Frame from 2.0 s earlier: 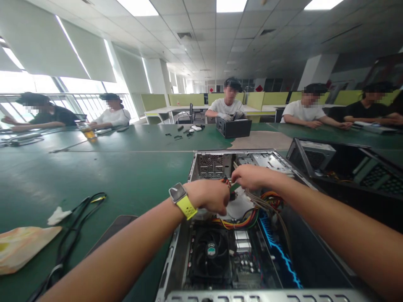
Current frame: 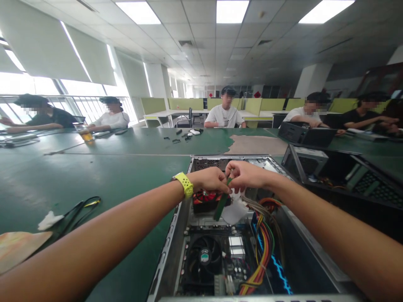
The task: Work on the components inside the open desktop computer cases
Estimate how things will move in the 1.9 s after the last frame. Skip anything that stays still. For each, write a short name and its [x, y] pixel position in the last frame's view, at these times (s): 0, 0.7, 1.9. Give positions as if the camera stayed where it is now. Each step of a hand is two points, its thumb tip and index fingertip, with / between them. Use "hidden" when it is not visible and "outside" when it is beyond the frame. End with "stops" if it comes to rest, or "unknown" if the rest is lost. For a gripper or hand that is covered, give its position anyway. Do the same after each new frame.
left hand: [233, 194]/[223, 191] [208, 216]/[208, 217] [203, 230]/[206, 225]
right hand: [230, 187]/[226, 177] [229, 223]/[226, 219] [228, 234]/[222, 221]

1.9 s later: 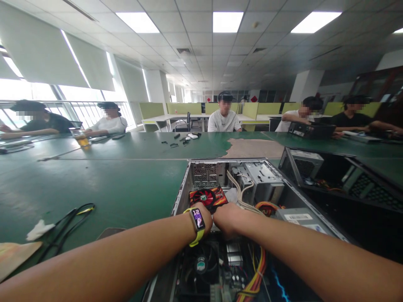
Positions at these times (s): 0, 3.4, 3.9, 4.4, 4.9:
silver open computer case: [246, 239] [246, 239] [246, 239] [235, 200] [223, 128]
right hand: [225, 240]/[220, 228] [231, 244]/[222, 225] outside/[282, 275] [251, 228]/[247, 214] [249, 169]/[253, 158]

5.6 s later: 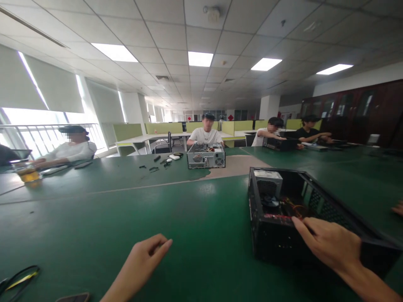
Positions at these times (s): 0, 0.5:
black open computer case with mesh panel: [309, 218] [273, 262]
left hand: [171, 243]/[164, 257] [213, 199]/[206, 205]
right hand: [296, 221]/[306, 234] [365, 284]/[371, 244]

